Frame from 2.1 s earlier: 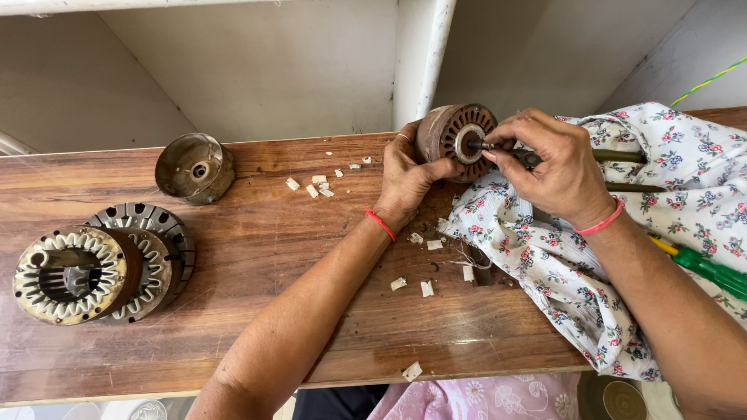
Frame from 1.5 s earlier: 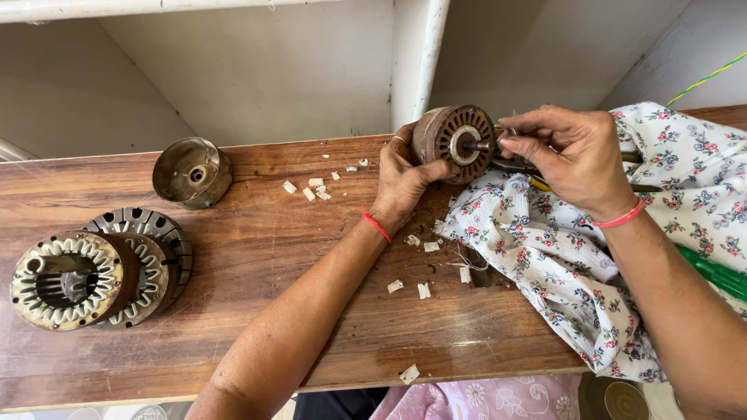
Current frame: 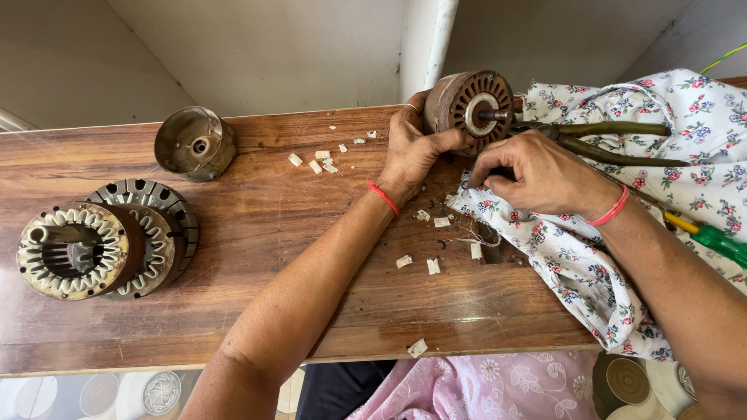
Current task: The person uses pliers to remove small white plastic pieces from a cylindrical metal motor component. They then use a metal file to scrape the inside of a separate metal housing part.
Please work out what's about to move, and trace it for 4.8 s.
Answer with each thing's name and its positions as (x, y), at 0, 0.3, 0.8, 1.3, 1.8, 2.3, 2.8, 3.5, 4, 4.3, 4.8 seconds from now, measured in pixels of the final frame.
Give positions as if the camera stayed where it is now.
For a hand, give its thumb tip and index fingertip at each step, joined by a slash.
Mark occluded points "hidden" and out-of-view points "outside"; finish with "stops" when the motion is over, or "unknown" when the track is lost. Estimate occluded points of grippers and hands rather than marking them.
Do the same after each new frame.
left hand: (464, 139)/(451, 94) (465, 137)/(451, 91) (461, 136)/(451, 91) (458, 133)/(450, 91) (458, 132)/(451, 88) (459, 132)/(450, 89) (461, 133)/(451, 87) (461, 133)/(447, 88) (446, 92)/(445, 78) (451, 95)/(448, 84) (456, 103)/(438, 31)
right hand: (491, 185)/(480, 186) (489, 191)/(484, 189) (470, 196)/(470, 187) (491, 139)/(496, 130) (500, 118)/(502, 112) (503, 113)/(502, 101) (504, 115)/(513, 107) (495, 123)/(503, 103) (483, 122)/(499, 115) (474, 132)/(510, 90) (438, 129)/(441, 62)

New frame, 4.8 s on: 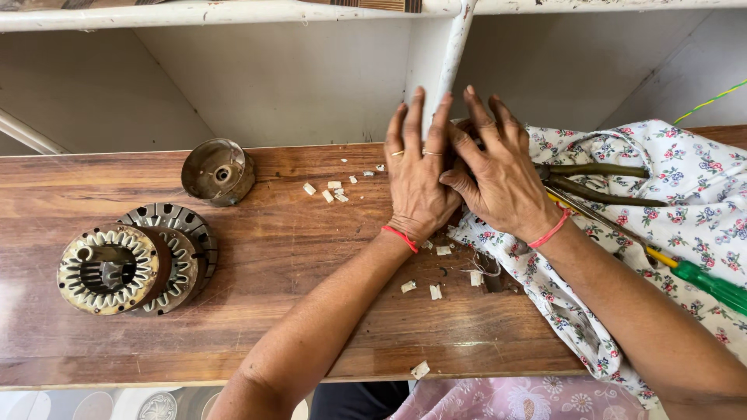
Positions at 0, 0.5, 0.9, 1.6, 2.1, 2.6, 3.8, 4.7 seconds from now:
rusty cylindrical motor with shaft: (460, 157) (468, 161) (471, 183) (467, 184) (494, 177) (507, 176) (496, 162) (496, 154)
left hand: (459, 152)/(444, 96) (478, 215)/(485, 141) (465, 203)/(463, 144) (454, 197)/(446, 154) (490, 190)/(477, 124) (518, 177)/(486, 127) (512, 150)/(494, 136) (514, 143)/(498, 136)
right hand: (442, 176)/(446, 118) (465, 152)/(473, 119) (470, 205)/(480, 143) (465, 224)/(449, 140) (508, 202)/(483, 142) (534, 197)/(511, 146) (520, 178)/(505, 163) (511, 166)/(514, 161)

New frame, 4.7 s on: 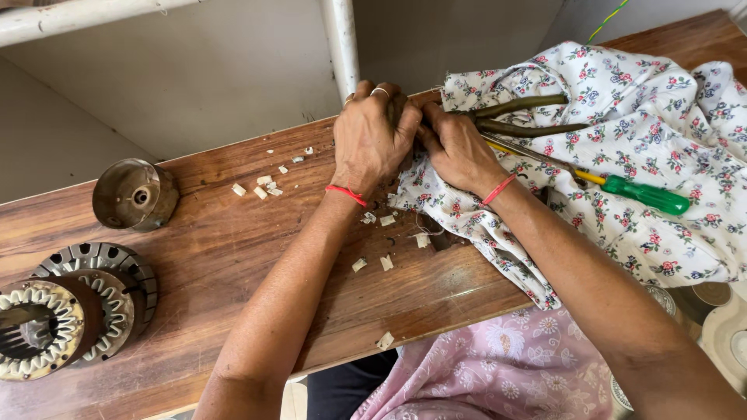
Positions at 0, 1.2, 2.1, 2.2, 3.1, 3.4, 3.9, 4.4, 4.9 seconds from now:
rusty cylindrical motor with shaft: (403, 119) (403, 129) (392, 162) (390, 165) (387, 167) (391, 167) (386, 160) (379, 159) (372, 162)
left hand: (413, 105)/(398, 101) (411, 119)/(394, 98) (426, 194)/(334, 117) (420, 206)/(337, 132) (402, 210)/(376, 128) (401, 216)/(373, 130) (399, 210)/(375, 123) (402, 198)/(359, 110) (386, 209)/(354, 107)
right hand: (423, 129)/(425, 122) (429, 140)/(431, 146) (426, 167)/(411, 160) (419, 164)/(413, 164) (416, 163)/(399, 153) (427, 170)/(413, 158) (449, 152)/(452, 150) (415, 211)/(371, 115) (394, 215)/(382, 121)

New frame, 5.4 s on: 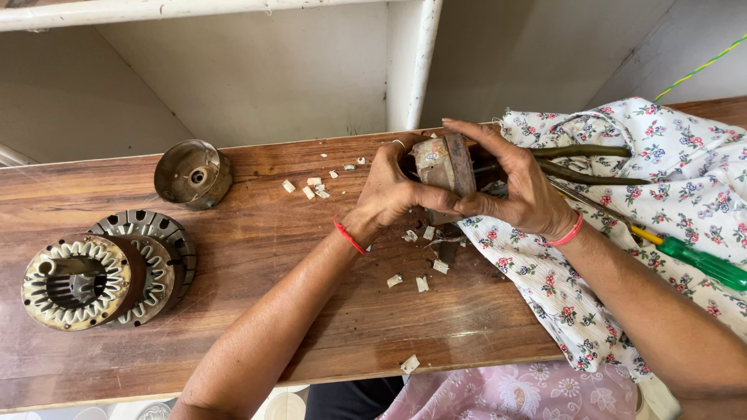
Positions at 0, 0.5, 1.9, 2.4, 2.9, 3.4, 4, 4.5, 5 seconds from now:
rusty cylindrical motor with shaft: (445, 173) (458, 154) (441, 180) (454, 183) (438, 198) (443, 197) (454, 190) stops
left hand: (448, 207)/(435, 137) (460, 171)/(434, 125) (442, 164)/(451, 156) (455, 195)/(446, 138) (433, 160)/(447, 159) (432, 183)/(437, 172) (456, 181)/(443, 156) (454, 197)/(447, 162) (453, 182)/(431, 165)
right hand: (457, 215)/(449, 129) (465, 176)/(474, 106) (442, 224)/(462, 136) (440, 236)/(469, 135) (434, 241)/(446, 160) (426, 248)/(459, 140) (428, 240)/(469, 145) (431, 241)/(465, 154) (433, 240)/(472, 149)

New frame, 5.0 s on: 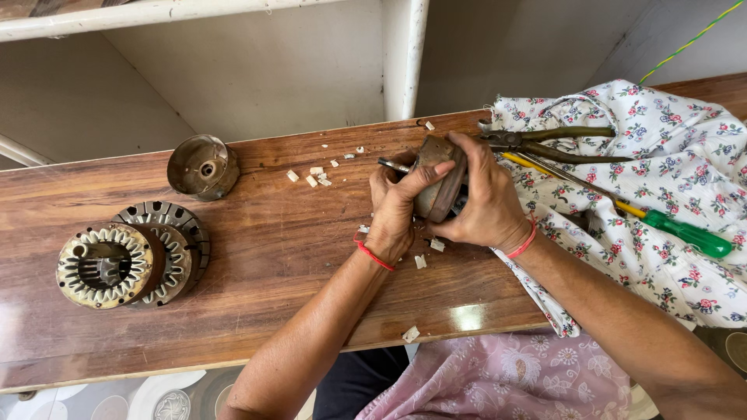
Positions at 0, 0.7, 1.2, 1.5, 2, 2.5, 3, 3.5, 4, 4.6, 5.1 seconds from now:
rusty cylindrical motor with shaft: (438, 177) (441, 171) (442, 170) (432, 160) (435, 166) (440, 169) (449, 156) (441, 160) (441, 153) (453, 166) (447, 150)
left hand: (438, 166)/(419, 153) (443, 168)/(435, 145) (448, 163)/(438, 151) (432, 158)/(428, 142) (438, 173)/(429, 145) (441, 175)/(423, 151) (452, 184)/(427, 148) (457, 196)/(411, 133) (446, 199)/(423, 117) (469, 208)/(425, 108) (454, 197)/(421, 127)
right hand: (423, 223)/(456, 135) (423, 212)/(459, 126) (423, 215)/(458, 128) (427, 210)/(458, 112) (422, 220)/(446, 125) (422, 221)/(452, 131) (434, 199)/(450, 124) (433, 218)/(444, 133) (442, 213)/(446, 137) (468, 178)/(459, 140) (465, 173)/(467, 120)

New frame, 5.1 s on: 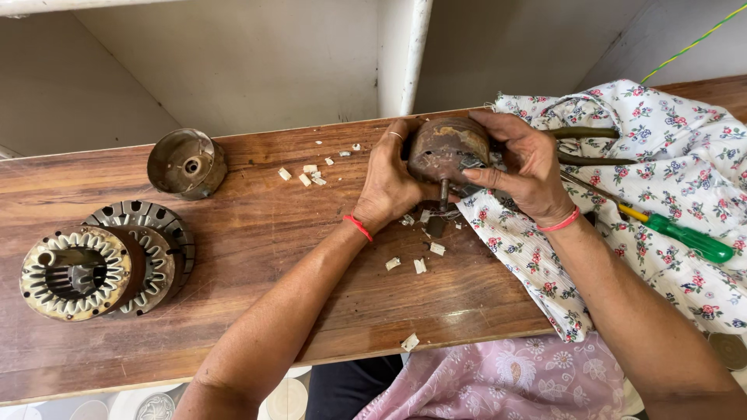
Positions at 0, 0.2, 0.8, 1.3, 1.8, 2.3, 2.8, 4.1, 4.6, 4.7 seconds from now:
rusty cylindrical motor with shaft: (449, 150) (446, 155) (438, 156) (441, 164) (452, 158) (456, 164) (445, 160) (446, 170) (445, 167) (440, 170)
left hand: (456, 200)/(422, 125) (456, 196)/(422, 129) (447, 194)/(433, 123) (455, 213)/(423, 99) (471, 270)/(479, 159) (472, 249)/(456, 129) (448, 189)/(421, 126) (441, 214)/(432, 134) (446, 206)/(432, 138) (451, 206)/(426, 145)
right hand: (469, 175)/(471, 119) (462, 179)/(460, 123) (405, 168)/(388, 86) (426, 195)/(412, 96) (458, 257)/(462, 164) (462, 219)/(474, 130) (455, 184)/(464, 129) (452, 202)/(464, 136) (475, 166)/(460, 131) (465, 156)/(457, 138)

